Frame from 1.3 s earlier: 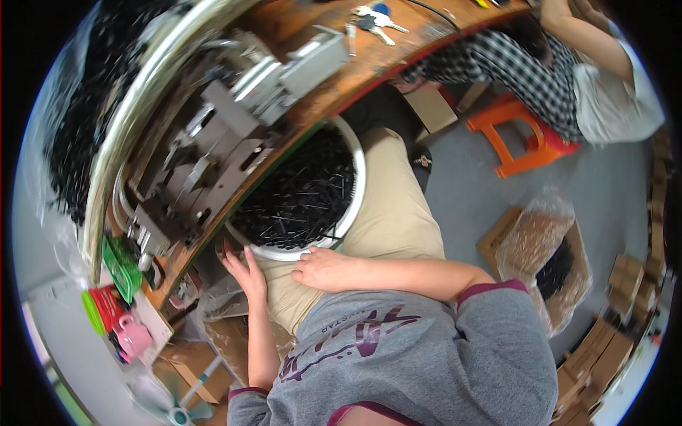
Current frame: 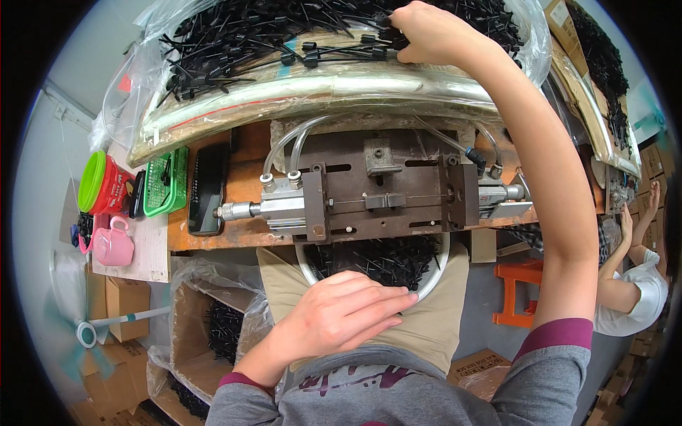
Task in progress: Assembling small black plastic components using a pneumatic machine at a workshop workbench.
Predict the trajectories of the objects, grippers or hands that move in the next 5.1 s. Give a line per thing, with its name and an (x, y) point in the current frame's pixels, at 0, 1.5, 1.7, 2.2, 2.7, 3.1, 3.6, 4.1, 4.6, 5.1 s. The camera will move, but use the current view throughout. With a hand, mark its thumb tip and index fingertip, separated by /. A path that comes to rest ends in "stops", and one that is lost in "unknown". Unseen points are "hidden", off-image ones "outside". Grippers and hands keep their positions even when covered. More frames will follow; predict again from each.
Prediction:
bunch of black plastic stems: (392, 38) (487, 231) (476, 232) (459, 222) (497, 238) (448, 223) (473, 234) (428, 209) (481, 219) (429, 210)
black plastic stem: hidden (386, 194) (386, 190) (385, 211) hidden hidden hidden hidden hidden hidden
black plastic stem: hidden hidden hidden (431, 227) (386, 190) (387, 213) hidden hidden hidden hidden
black plastic stem: hidden hidden hidden hidden hidden hidden (386, 196) (386, 212) hidden hidden
left hand: (394, 323)/(408, 297) (392, 256)/(391, 237) (389, 255)/(389, 235) (408, 292)/(426, 262) (385, 256)/(391, 236) (425, 309)/(429, 276) (386, 257)/(388, 240) (422, 301)/(429, 269) (386, 256)/(392, 233) (372, 183)/(379, 157)
right hand: (407, 52)/(410, 39) (457, 227)/(457, 215) (449, 232)/(452, 228) (425, 227)/(431, 235) (466, 222)/(469, 207) (428, 251)/(424, 222) (464, 227)/(473, 214) (424, 252)/(425, 229) (464, 252)/(489, 181) (419, 259)/(425, 241)

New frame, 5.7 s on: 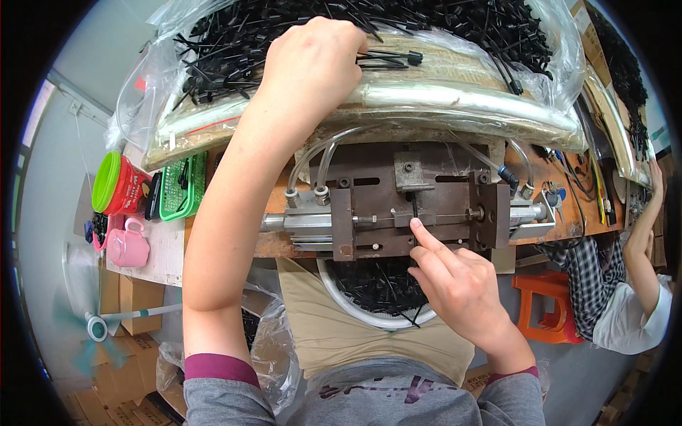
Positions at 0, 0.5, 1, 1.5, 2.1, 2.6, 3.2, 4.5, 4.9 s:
black plastic stem: hidden (328, 53) (415, 221) (415, 206) hidden hidden hidden hidden hidden
bunch of black plastic stems: (389, 60) (371, 54) (431, 45) (540, 196) (502, 226) (520, 243) (518, 221) hidden hidden
black plastic stem: hidden hidden hidden hidden (427, 242) (415, 208) hidden hidden hidden
black plastic stem: hidden hidden hidden hidden hidden hidden hidden (345, 142) (426, 224)
left hand: (344, 62)/(349, 47) (310, 80)/(320, 41) (407, 296)/(416, 267) (411, 272)/(416, 253) (409, 300)/(420, 279) (407, 277)/(415, 253) (409, 276)/(416, 257) (355, 196)/(351, 153) (402, 302)/(419, 276)
right hand: (419, 275)/(422, 259) (381, 56)/(377, 32) (445, 57)/(427, 39) (509, 184)/(508, 164) (491, 233)/(488, 209) (502, 240)/(512, 212) (570, 225)/(501, 187) (417, 234)/(422, 212) (343, 13)/outside

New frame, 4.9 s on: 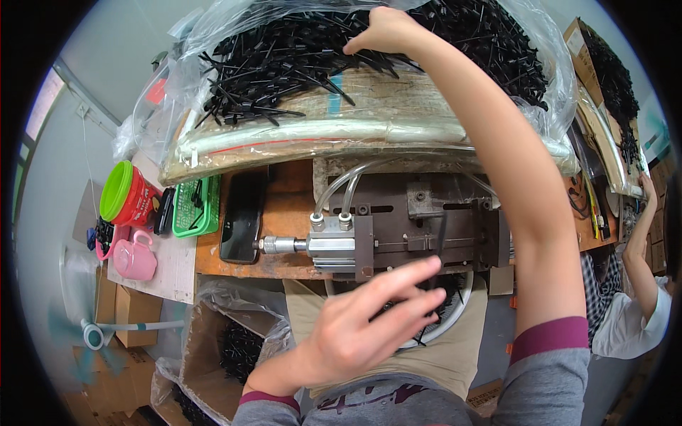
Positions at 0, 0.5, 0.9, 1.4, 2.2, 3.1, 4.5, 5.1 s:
black plastic stem: (439, 247) (425, 261) (420, 242) (423, 230) hidden hidden hidden hidden
bunch of black plastic stems: hidden (386, 54) (421, 77) (448, 84) (482, 123) (497, 293) (428, 262) (423, 232)
left hand: (417, 318)/(434, 293) (410, 322)/(420, 301) (418, 301)/(423, 280) (423, 289)/(424, 274) (436, 166)/(440, 124) (435, 281)/(450, 255) (409, 341)/(410, 339) (404, 350)/(413, 338)
right hand: (359, 47)/(373, 32) (382, 63)/(379, 29) (435, 93)/(405, 51) (460, 90)/(456, 74) (474, 123)/(478, 104) (469, 274)/(474, 257) (427, 310)/(431, 295) (431, 287)/(431, 277)

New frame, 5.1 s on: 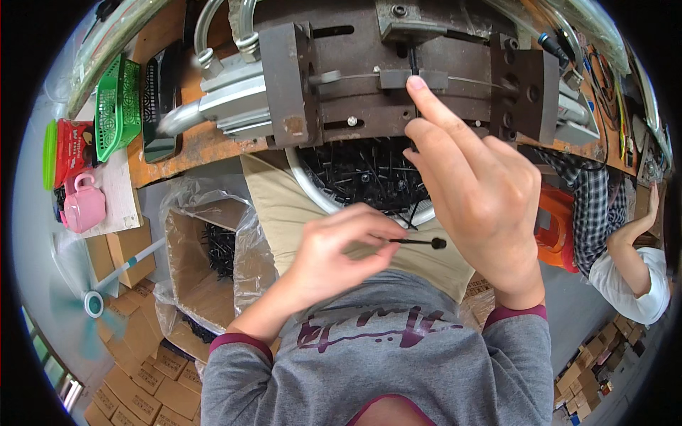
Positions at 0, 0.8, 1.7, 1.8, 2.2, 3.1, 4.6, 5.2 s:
black plastic stem: (418, 242) (476, 216) (412, 71) (414, 71) (415, 89) hidden hidden hidden
black plastic stem: hidden hidden (389, 245) (389, 246) (369, 121) (414, 62) hidden hidden
bunch of black plastic stems: hidden hidden hidden hidden hidden hidden (459, 98) (421, 74)
left hand: (389, 245)/(401, 229) (387, 218)/(391, 202) (385, 274)/(391, 241) (402, 292)/(397, 253) (382, 204)/(381, 153) (418, 166)/(422, 134) outside unknown
right hand: (428, 156)/(429, 138) (460, 277)/(481, 233) (413, 152)/(418, 134) (415, 153)/(420, 133) (444, 98)/(472, 65) unknown

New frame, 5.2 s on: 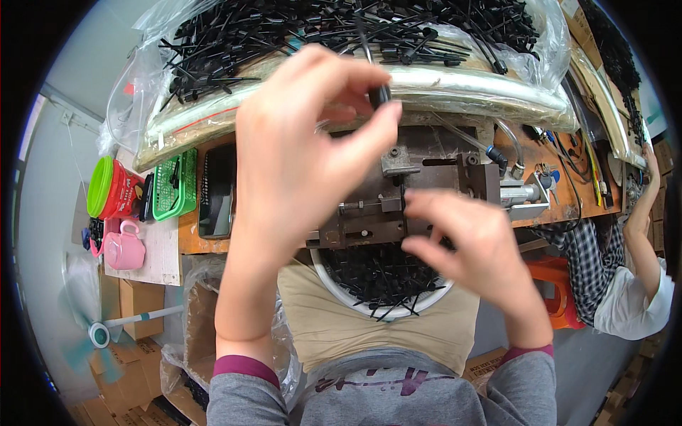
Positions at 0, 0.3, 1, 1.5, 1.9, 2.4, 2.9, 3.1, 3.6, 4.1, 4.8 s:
black plastic stem: (372, 66) (405, 190) (403, 187) hidden hidden hidden hidden hidden hidden hidden hidden
bunch of black plastic stems: hidden hidden (469, 6) (446, 232) (516, 243) (475, 264) (480, 244) (473, 240) (488, 241) (490, 294) (481, 258)
black plastic stem: hidden hidden hidden (423, 264) (402, 201) (402, 207) hidden hidden hidden hidden hidden
black plastic stem: hidden hidden hidden hidden hidden hidden (436, 256) (440, 244) (428, 242) (404, 189) hidden
left hand: (382, 109)/(383, 81) (408, 260)/(412, 234) (404, 256)/(404, 239) (418, 285)/(420, 245) (400, 266)/(404, 249) (426, 282)/(424, 250) (416, 288)/(424, 261) (411, 299)/(425, 274) (410, 297)/(426, 269) (403, 258)/(407, 239) (401, 277)/(409, 258)
right hand: (414, 241)/(420, 211) (432, 59)/(422, 33) (465, 37)/(461, 29) (438, 240)/(431, 208) (469, 222)/(474, 205) (455, 254)/(455, 227) (443, 248)/(432, 244) (444, 247)/(424, 245) (468, 230)/(445, 231) (462, 260)/(467, 237) (458, 246)/(479, 215)

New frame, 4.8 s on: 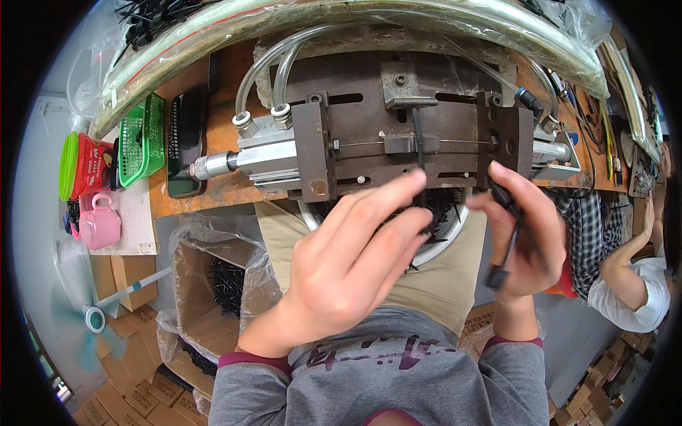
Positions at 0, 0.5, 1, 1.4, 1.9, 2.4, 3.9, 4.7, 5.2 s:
bunch of black plastic stems: (509, 226) (511, 234) (473, 249) (475, 231) (474, 234) (467, 166) hidden hidden hidden
black plastic stem: (421, 160) (411, 133) hidden hidden hidden hidden hidden hidden hidden
black plastic stem: hidden hidden hidden hidden hidden hidden (396, 123) (416, 125) hidden
bunch of black plastic stems: hidden hidden hidden hidden hidden hidden outside hidden (510, 149)
left hand: (407, 238)/(421, 218) (403, 217)/(410, 195) (412, 248)/(428, 229) (379, 198)/(381, 178) (400, 196)/(404, 178) (421, 192)/(430, 152) (405, 217)/(410, 180) (431, 219)/(436, 174) (410, 239)/(422, 207)
right hand: (480, 206)/(514, 172) (457, 256)/(507, 179) (418, 261)/(444, 205) (492, 254)/(489, 211) (460, 253)/(481, 221) (450, 217)/(466, 199) outside unknown

